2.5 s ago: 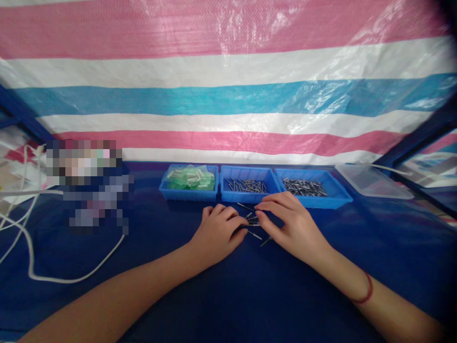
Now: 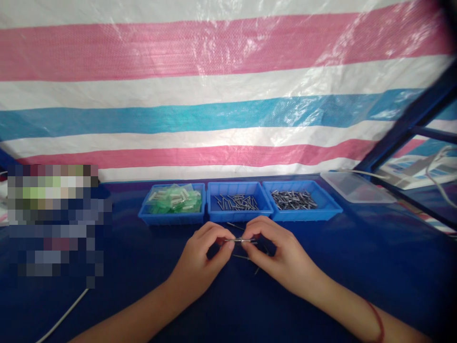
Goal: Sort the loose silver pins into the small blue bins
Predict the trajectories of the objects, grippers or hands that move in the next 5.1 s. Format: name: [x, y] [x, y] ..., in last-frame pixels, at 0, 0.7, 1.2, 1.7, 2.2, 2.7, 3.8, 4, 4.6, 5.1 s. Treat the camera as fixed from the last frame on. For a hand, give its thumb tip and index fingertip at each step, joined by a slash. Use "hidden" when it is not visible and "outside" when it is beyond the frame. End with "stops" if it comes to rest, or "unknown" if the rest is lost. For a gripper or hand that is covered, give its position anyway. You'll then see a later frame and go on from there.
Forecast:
silver pin: [240, 240] [293, 192] hidden hidden hidden hidden hidden hidden hidden hidden
silver pin: hidden [228, 248] [228, 241] [240, 246] [241, 244] [256, 219] hidden hidden hidden hidden
silver pin: hidden [237, 237] [237, 237] [237, 237] [237, 237] [237, 237] [240, 248] [241, 248] [237, 243] [281, 191]
left hand: [230, 243]/[234, 245] [227, 251]/[225, 241] [223, 241]/[226, 243] [239, 250]/[238, 251] [237, 249]/[236, 250] [231, 245]/[230, 238] [239, 252]/[238, 253] [243, 257]/[241, 255] [233, 248]/[230, 248] [241, 268]/[246, 258]
right hand: [249, 242]/[246, 247] [294, 188]/[294, 190] [259, 225]/[255, 226] [244, 245]/[242, 247] [247, 246]/[243, 248] [263, 223]/[260, 228] [243, 252]/[242, 251] [246, 248]/[245, 250] [245, 247]/[242, 248] [287, 197]/[286, 200]

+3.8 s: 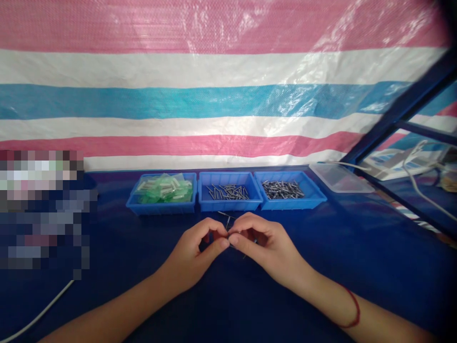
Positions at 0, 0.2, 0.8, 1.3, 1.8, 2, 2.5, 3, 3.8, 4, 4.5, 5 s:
silver pin: [228, 235] [229, 235] [226, 231] [270, 181] hidden hidden hidden hidden hidden hidden hidden hidden
silver pin: [234, 247] [234, 247] [234, 247] [234, 247] [229, 251] [224, 243] [223, 242] [223, 242] [225, 235] [270, 190] hidden hidden
silver pin: [236, 229] [236, 229] [236, 229] [236, 229] [236, 229] [236, 229] [236, 229] [236, 229] [236, 229] [236, 229] [236, 229] [227, 237]
left hand: [227, 240]/[226, 241] [231, 244]/[229, 242] [222, 236]/[219, 236] [228, 254]/[234, 244] [223, 244]/[224, 247] [220, 237]/[222, 242] [221, 235]/[221, 235] [223, 235]/[223, 236] [225, 239]/[226, 235] [233, 256]/[241, 235] [228, 252]/[234, 253] [219, 240]/[228, 238]
right hand: [231, 239]/[230, 239] [233, 236]/[233, 238] [233, 234]/[230, 236] [275, 187]/[274, 190] [239, 236]/[238, 236] [234, 243]/[235, 248] [230, 242]/[229, 250] [229, 243]/[225, 249] [237, 231]/[237, 235] [277, 191]/[277, 194] [275, 191]/[272, 185] [232, 248]/[228, 244]

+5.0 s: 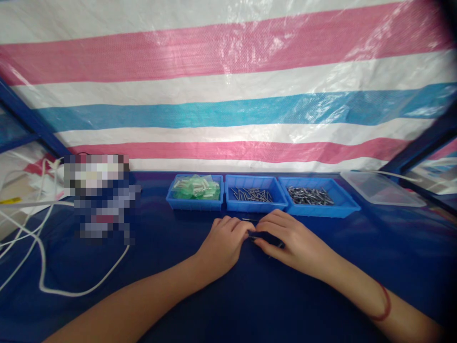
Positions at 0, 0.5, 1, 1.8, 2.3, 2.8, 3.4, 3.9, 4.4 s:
silver pin: [252, 234] [252, 224] [252, 228] [252, 228] [256, 223] hidden hidden hidden hidden
left hand: [246, 235]/[254, 234] [249, 228]/[249, 224] [248, 225]/[247, 227] [250, 229]/[251, 228] [248, 227]/[248, 227] [247, 236]/[242, 228] [248, 231]/[246, 234] [248, 226]/[248, 226] [249, 227]/[251, 228]
right hand: [259, 242]/[254, 238] [261, 230]/[255, 232] [257, 234]/[252, 241] [256, 234]/[252, 238] [262, 226]/[260, 227] [310, 189]/[309, 185] [256, 234]/[249, 236] [258, 235]/[254, 239] [258, 232]/[254, 234]

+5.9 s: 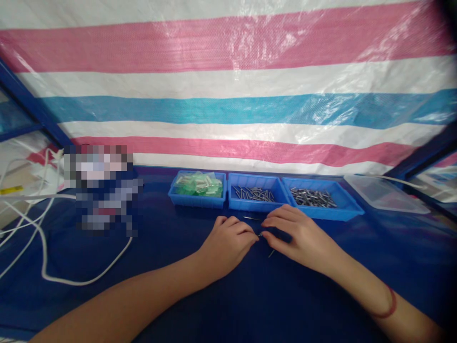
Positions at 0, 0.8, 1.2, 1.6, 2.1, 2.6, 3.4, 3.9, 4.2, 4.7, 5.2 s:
silver pin: [258, 236] [255, 227] [254, 228] [259, 223] [272, 212] hidden hidden hidden hidden hidden hidden
silver pin: [272, 252] [272, 252] [272, 252] [272, 252] [272, 252] [272, 252] [260, 234] [254, 228] [254, 227] [259, 222] hidden
left hand: [255, 242]/[258, 244] [253, 228]/[252, 228] [253, 226]/[252, 228] [253, 228]/[253, 228] [253, 232]/[255, 227] [272, 279]/[282, 266] [256, 243]/[258, 239] [255, 230]/[254, 232] [254, 228]/[256, 230] [253, 228]/[255, 226] [267, 268]/[276, 251]
right hand: [266, 233]/[263, 231] [259, 232]/[254, 231] [258, 233]/[251, 235] [263, 226]/[262, 225] [282, 212]/[282, 213] [307, 192]/[308, 193] [268, 232]/[263, 238] [256, 233]/[253, 237] [257, 233]/[253, 235] [267, 224]/[266, 226] [310, 191]/[313, 191]

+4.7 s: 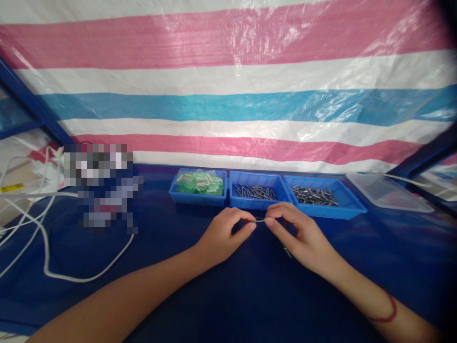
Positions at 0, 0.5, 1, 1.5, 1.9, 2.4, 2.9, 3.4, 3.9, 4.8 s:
silver pin: [286, 250] [286, 250] [286, 250] [282, 236] [289, 240] [267, 229] [266, 227] [267, 227] [276, 220] hidden
silver pin: [256, 214] [256, 214] [256, 214] [256, 214] [256, 214] [256, 214] [256, 214] [256, 214] [259, 219] [263, 225]
left hand: [255, 226]/[257, 224] [268, 265]/[277, 249] [267, 261]/[273, 243] [264, 251]/[268, 239] [262, 247]/[267, 236] [260, 234]/[256, 218] [256, 225]/[256, 228] [253, 224]/[253, 223] [254, 223]/[255, 223] [258, 238]/[264, 232]
right hand: [269, 222]/[268, 223] [313, 189]/[315, 189] [281, 242]/[290, 244] [280, 235]/[279, 239] [280, 239]/[282, 240] [266, 229]/[265, 237] [258, 232]/[253, 234] [257, 234]/[251, 234] [267, 222]/[265, 223] [270, 229]/[258, 222]

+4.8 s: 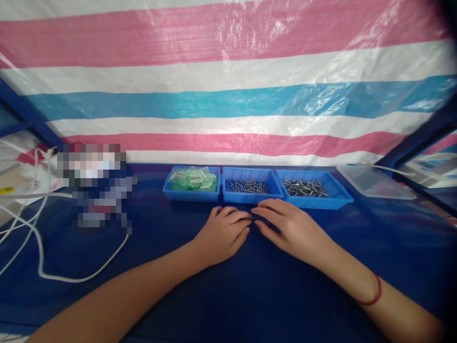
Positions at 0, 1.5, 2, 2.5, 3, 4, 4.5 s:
blue bin of green plastic pieces: [191, 183] [191, 183] [191, 183] [191, 183] [191, 183] [194, 186] [190, 196]
silver pin: [252, 218] [250, 221] [255, 208] hidden hidden hidden hidden
left hand: [249, 231]/[255, 225] [252, 227]/[247, 229] [243, 216]/[243, 219] [245, 223]/[240, 229] [244, 228]/[236, 240] [197, 202]/[193, 198] [186, 216]/[188, 213]
right hand: [260, 222]/[250, 216] [254, 220]/[254, 224] [264, 213]/[261, 216] [319, 179]/[321, 183] [247, 239]/[251, 239] [237, 221]/[246, 233] [237, 233]/[245, 239]

